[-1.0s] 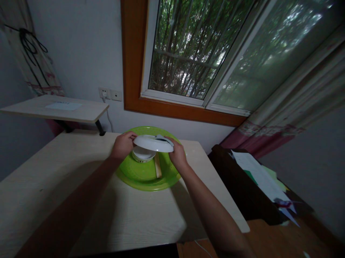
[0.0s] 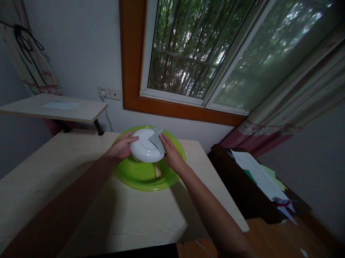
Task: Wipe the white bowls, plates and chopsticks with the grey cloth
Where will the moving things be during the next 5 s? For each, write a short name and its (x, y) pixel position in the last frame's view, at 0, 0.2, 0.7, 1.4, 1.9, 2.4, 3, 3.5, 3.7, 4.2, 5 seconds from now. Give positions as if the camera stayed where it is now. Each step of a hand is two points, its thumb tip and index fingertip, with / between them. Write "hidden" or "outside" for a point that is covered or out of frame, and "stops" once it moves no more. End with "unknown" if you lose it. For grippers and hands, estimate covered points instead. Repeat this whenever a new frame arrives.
white plate: (147, 145) (146, 147) (149, 154) (149, 156) (145, 162) (146, 161) (146, 163) (148, 161) (147, 162) (149, 164) (155, 162)
grey cloth: (157, 140) (158, 144) (159, 142) (164, 148) (148, 150) (156, 150) (149, 150) (154, 149) (150, 150) (154, 149) (158, 150)
left hand: (140, 138)/(141, 130) (141, 141)/(144, 135) (146, 152)/(149, 142) (148, 155)/(149, 145) (148, 159)/(151, 149) (150, 152)/(151, 152) (147, 146)/(152, 146) (148, 151)/(151, 149) (147, 149)/(149, 146) (148, 152)/(148, 140) (147, 159)/(151, 139)
right hand: (165, 152)/(159, 135) (167, 155)/(161, 138) (164, 145)/(159, 135) (169, 151)/(163, 143) (157, 155)/(150, 144) (162, 154)/(158, 144) (158, 157)/(151, 145) (160, 156)/(154, 145) (159, 158)/(148, 150) (162, 156)/(155, 147) (164, 155)/(158, 145)

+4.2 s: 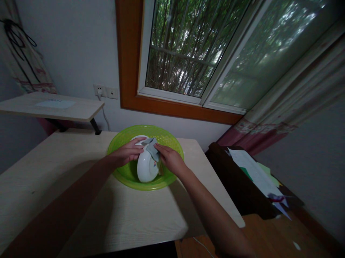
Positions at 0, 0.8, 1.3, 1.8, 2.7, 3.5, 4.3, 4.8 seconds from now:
grey cloth: (152, 148) (156, 149) (151, 149) (155, 148) (158, 151) (160, 152) (150, 155) (162, 152)
left hand: (145, 151)/(146, 139) (145, 158)/(149, 138) (147, 162)/(148, 139) (148, 154)/(147, 139) (146, 153)/(148, 140) (147, 155)/(149, 151) (145, 157)/(146, 153) (146, 154)/(146, 153)
right hand: (160, 155)/(153, 145) (162, 154)/(155, 144) (158, 157)/(149, 151) (160, 150)/(155, 144) (161, 151)/(157, 144) (162, 152)/(159, 144) (154, 155)/(147, 151) (164, 150)/(160, 145)

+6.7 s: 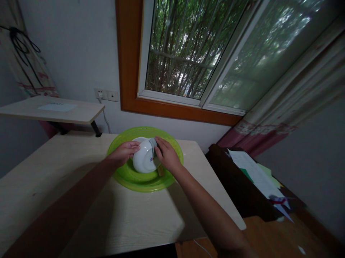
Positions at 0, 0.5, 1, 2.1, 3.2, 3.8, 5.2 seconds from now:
white plate: (147, 156) (147, 156) (147, 157) (146, 158) (145, 158) (146, 158) (142, 148)
grey cloth: (154, 145) (157, 147) (152, 148) (159, 154) (160, 153) (159, 154) (147, 156)
left hand: (142, 148)/(142, 147) (144, 150)/(144, 149) (144, 152)/(145, 150) (144, 151)/(145, 150) (143, 151)/(144, 149) (142, 150)/(143, 149) (131, 140)/(133, 138)
right hand: (156, 148)/(154, 139) (160, 145)/(156, 139) (156, 149)/(151, 142) (164, 153)/(155, 143) (164, 153)/(157, 144) (164, 152)/(158, 145) (150, 151)/(148, 150)

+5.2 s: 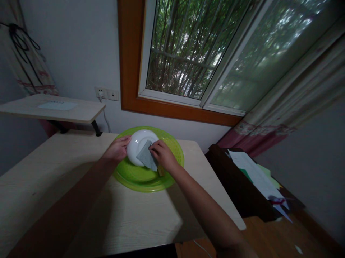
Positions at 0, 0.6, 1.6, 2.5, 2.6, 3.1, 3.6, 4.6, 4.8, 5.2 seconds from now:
grey cloth: (148, 156) (148, 149) (148, 159) (153, 146) (156, 151) (143, 168) (135, 162) (142, 155) (136, 158) (151, 169)
right hand: (151, 151)/(149, 150) (153, 150)/(150, 144) (155, 158)/(150, 157) (157, 147)/(154, 146) (161, 152)/(158, 153) (148, 167)/(149, 167) (137, 159)/(132, 157) (146, 155)/(141, 154) (138, 164)/(135, 159) (147, 170)/(151, 166)

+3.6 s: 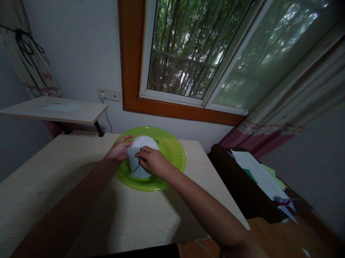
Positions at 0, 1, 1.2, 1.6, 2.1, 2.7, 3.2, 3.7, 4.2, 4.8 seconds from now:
grey cloth: (137, 162) (144, 155) (137, 158) (153, 169) (146, 171) (147, 173) (148, 174) (145, 173) (143, 172) (150, 169)
right hand: (139, 159)/(134, 157) (148, 155)/(143, 154) (140, 164)/(137, 159) (149, 170)/(153, 166) (142, 162)/(144, 158) (145, 166)/(147, 163) (150, 168)/(152, 165) (144, 166)/(147, 163) (140, 166)/(144, 163) (148, 159)/(152, 157)

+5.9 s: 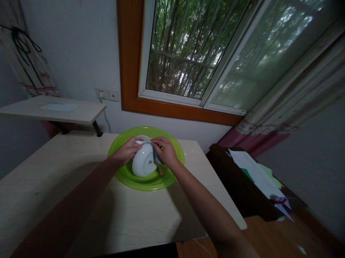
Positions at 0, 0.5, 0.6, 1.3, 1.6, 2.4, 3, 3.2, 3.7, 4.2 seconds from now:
white plate: (145, 160) (146, 159) (147, 160) (146, 160) (146, 160) (146, 160) (146, 160) (149, 160) stops
grey cloth: (157, 156) (162, 159) (163, 160) (159, 158) (163, 161) (162, 157) (163, 158) (168, 158) (170, 156) (164, 155)
left hand: (144, 147)/(142, 141) (146, 147)/(144, 142) (146, 147)/(145, 142) (146, 147)/(144, 142) (146, 147)/(144, 142) (146, 148)/(143, 143) (146, 149)/(146, 142) (148, 151)/(148, 148) (149, 154)/(148, 151) (148, 152)/(143, 149)
right hand: (153, 144)/(150, 142) (161, 144)/(158, 144) (162, 145)/(159, 145) (158, 146)/(155, 143) (162, 147)/(159, 145) (159, 144)/(157, 145) (157, 146)/(156, 144) (163, 147)/(162, 146) (162, 147)/(160, 147) (153, 148)/(151, 148)

